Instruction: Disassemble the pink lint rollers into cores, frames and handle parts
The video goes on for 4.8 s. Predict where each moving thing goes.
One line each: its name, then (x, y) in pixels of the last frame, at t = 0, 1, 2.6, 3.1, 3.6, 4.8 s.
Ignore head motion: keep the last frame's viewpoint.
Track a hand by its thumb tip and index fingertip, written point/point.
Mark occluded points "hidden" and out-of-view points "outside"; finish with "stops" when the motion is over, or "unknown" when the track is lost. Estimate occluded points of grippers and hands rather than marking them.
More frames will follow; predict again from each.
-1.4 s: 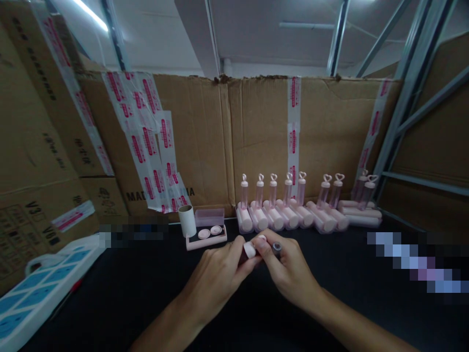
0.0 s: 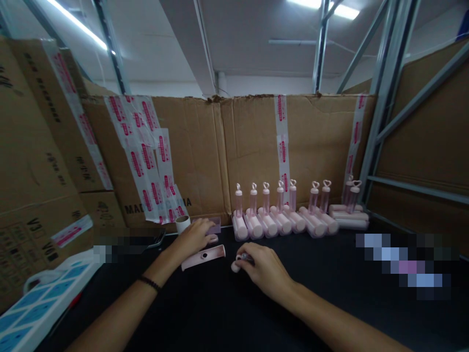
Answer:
pink lint roller frame with heart-topped handle: (239, 220) (239, 220) (239, 217) (234, 217) (221, 210) (248, 239)
white lint roll: (240, 230) (240, 230) (242, 226) (236, 223) (225, 219) (237, 247)
translucent purple roller cover: (240, 232) (240, 232) (242, 228) (236, 225) (226, 222) (234, 248)
small screwdriver: (245, 257) hidden hidden (333, 258) stops
left hand: (216, 233)/(217, 227) (208, 260)/(200, 261) (246, 229)/(241, 221) (238, 226)/(233, 220) (223, 219)/(221, 210) (237, 249)/(224, 221)
right hand: (239, 262)/(237, 260) (205, 242)/(206, 233) (311, 260)/(301, 248) (311, 259)/(303, 251) (310, 247)/(300, 236) (251, 249)/(249, 243)

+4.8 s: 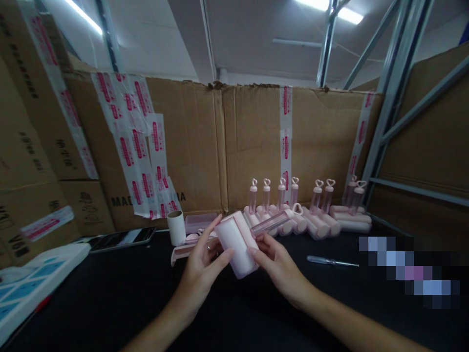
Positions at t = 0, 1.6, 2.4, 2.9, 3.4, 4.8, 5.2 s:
pink lint roller frame with heart-topped handle: (247, 238) (287, 204) (289, 201) (289, 203) (288, 204) (246, 231) (238, 230)
white lint roll: (234, 245) (276, 207) (276, 206) (276, 206) (275, 207) (237, 242) (219, 235)
translucent purple roller cover: (232, 247) (217, 213) (234, 225) (235, 229) (228, 222) hidden hidden
left hand: (234, 248)/(220, 217) (218, 212)/(206, 200) (242, 238)/(229, 234) (234, 242)/(232, 238) (237, 234)/(236, 224) (240, 229)/(234, 220) (232, 234)/(222, 216)
right hand: (250, 249)/(248, 243) (292, 215)/(286, 213) (292, 212)/(288, 211) (291, 211)/(287, 212) (291, 212)/(286, 211) (253, 251)/(248, 243) (265, 264)/(259, 283)

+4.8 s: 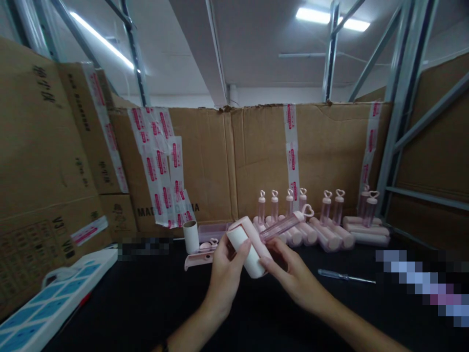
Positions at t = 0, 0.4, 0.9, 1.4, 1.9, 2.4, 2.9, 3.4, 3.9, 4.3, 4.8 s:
pink lint roller frame with heart-topped handle: (255, 242) (247, 241) (276, 259) (276, 255) (276, 252) (274, 252) (276, 253) (278, 253) (279, 249) (277, 248) (271, 244)
white lint roll: (246, 251) (230, 245) (257, 267) (258, 259) (259, 257) (258, 258) (259, 258) (260, 258) (260, 257) (259, 257) (255, 256)
left hand: (249, 239)/(244, 230) (241, 244)/(233, 227) (261, 272)/(262, 245) (254, 265)/(272, 248) (253, 264)/(269, 241) (252, 264)/(271, 240) (253, 266)/(270, 244) (255, 265)/(272, 243) (256, 264)/(271, 243) (258, 261)/(269, 241) (263, 257)/(260, 231)
right hand: (261, 260)/(257, 252) (272, 274)/(267, 291) (276, 276)/(267, 245) (280, 265)/(268, 245) (282, 264)/(266, 242) (282, 263)/(264, 239) (283, 261)/(267, 247) (286, 263)/(270, 247) (286, 259)/(273, 247) (285, 257)/(272, 245) (276, 260)/(266, 234)

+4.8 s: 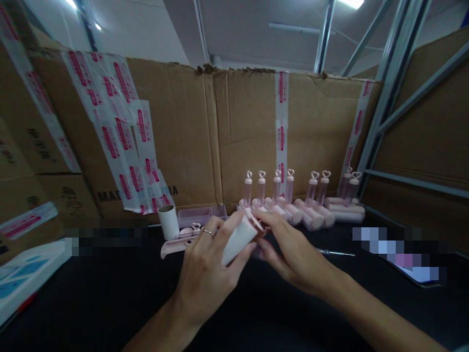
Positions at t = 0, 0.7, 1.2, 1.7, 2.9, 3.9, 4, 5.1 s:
pink lint roller frame with heart-topped handle: (256, 227) (241, 246) (236, 250) (243, 242) (256, 229) (258, 232) (258, 232) (262, 237)
white lint roll: (238, 241) (225, 245) (220, 247) (228, 241) (241, 218) (241, 218) (241, 218) (237, 224)
left hand: (247, 241)/(245, 213) (229, 226)/(229, 219) (232, 228)/(225, 221) (222, 219)/(226, 211) (249, 236)/(242, 211) (245, 229)/(250, 223) (245, 229)/(250, 225) (240, 227)/(241, 240)
right hand: (262, 243)/(251, 216) (258, 245)/(244, 231) (257, 248)/(239, 232) (260, 242)/(244, 223) (258, 237)/(259, 247) (262, 237)/(257, 245) (261, 238)/(255, 244) (264, 238)/(261, 247)

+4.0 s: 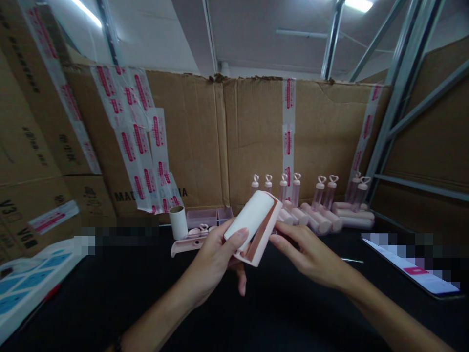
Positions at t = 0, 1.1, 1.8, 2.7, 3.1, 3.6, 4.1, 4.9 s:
pink lint roller frame with heart-topped handle: (266, 234) (270, 238) (264, 243) (266, 258) (270, 259) stops
white lint roll: (249, 220) (246, 226) (243, 232) (215, 222) (221, 226) (243, 230) (248, 239) (246, 238)
round pink roll end cap: hidden hidden hidden hidden hidden (260, 215) (274, 231) (272, 231)
left hand: (253, 230)/(257, 227) (249, 228)/(249, 241) (255, 240)/(251, 220) (219, 213)/(221, 219) (221, 217)/(228, 226) (252, 239)/(246, 222) (256, 249)/(249, 232) (253, 247)/(245, 231)
right hand: (269, 240)/(263, 246) (272, 240)/(268, 249) (267, 244)/(266, 248) (277, 259)/(270, 253) (281, 261)/(274, 255) (281, 230)/(268, 219) (280, 235)/(268, 219) (277, 240)/(265, 215)

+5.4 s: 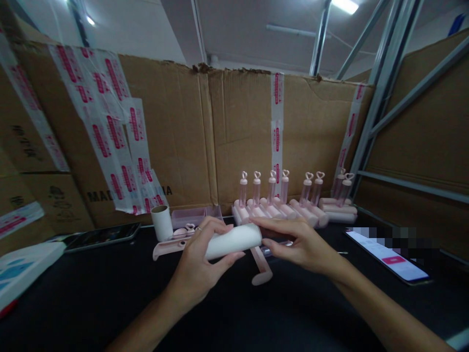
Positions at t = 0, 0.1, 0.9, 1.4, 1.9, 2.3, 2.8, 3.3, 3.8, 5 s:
white lint roll: (233, 241) (233, 240) (180, 211) (175, 215) (176, 215) (196, 211) (216, 219) (219, 220) (218, 220) (209, 221)
round pink roll end cap: (262, 235) (263, 234) (245, 224) hidden hidden hidden hidden hidden hidden hidden
round pink roll end cap: hidden hidden hidden hidden hidden (222, 219) (245, 222) (247, 222) (247, 223) (251, 221)
left hand: (240, 250)/(233, 235) (241, 249)/(232, 234) (177, 202)/(186, 207) (166, 208)/(180, 208) (168, 212)/(179, 209) (197, 211)/(186, 201) (220, 225)/(198, 203) (223, 227)/(201, 205) (223, 228)/(200, 204) (214, 221)/(199, 219)
right hand: (265, 243)/(249, 219) (266, 243)/(249, 220) (244, 215)/(244, 219) (192, 212)/(195, 208) unknown

